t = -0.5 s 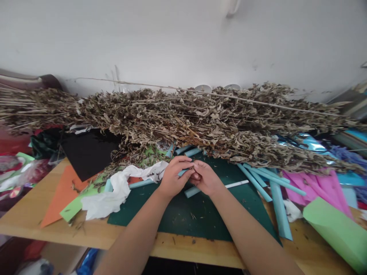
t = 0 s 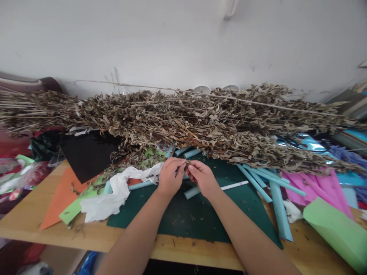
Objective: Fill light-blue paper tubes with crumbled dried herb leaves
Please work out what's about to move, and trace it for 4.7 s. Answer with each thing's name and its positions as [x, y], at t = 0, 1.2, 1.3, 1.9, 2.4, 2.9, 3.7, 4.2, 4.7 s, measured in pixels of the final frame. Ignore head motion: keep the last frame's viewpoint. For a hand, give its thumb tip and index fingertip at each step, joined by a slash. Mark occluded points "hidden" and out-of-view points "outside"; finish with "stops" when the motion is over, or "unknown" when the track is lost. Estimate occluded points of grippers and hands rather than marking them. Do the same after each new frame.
light-blue paper tube: [186, 176] [186, 176] [186, 176] [186, 176] [190, 173] [189, 168] [188, 172] [188, 173] [185, 169]
small dried herb sprig: [187, 163] [187, 169] [186, 169] hidden hidden [202, 155] [209, 164] [202, 166] [202, 167]
left hand: [184, 165]/[187, 163] [188, 170]/[191, 169] [188, 170]/[191, 169] [189, 172]/[190, 174] [193, 180]/[193, 164] [189, 174]/[187, 166] [193, 180]/[191, 176] [198, 177]/[193, 175] [189, 169]/[184, 167]
right hand: [188, 166]/[186, 168] [190, 168]/[194, 178] [191, 168]/[194, 178] [187, 170]/[197, 177] [195, 163]/[194, 168] [204, 159]/[199, 151] [203, 159]/[199, 163] [196, 162]/[193, 161] [197, 161]/[198, 169]

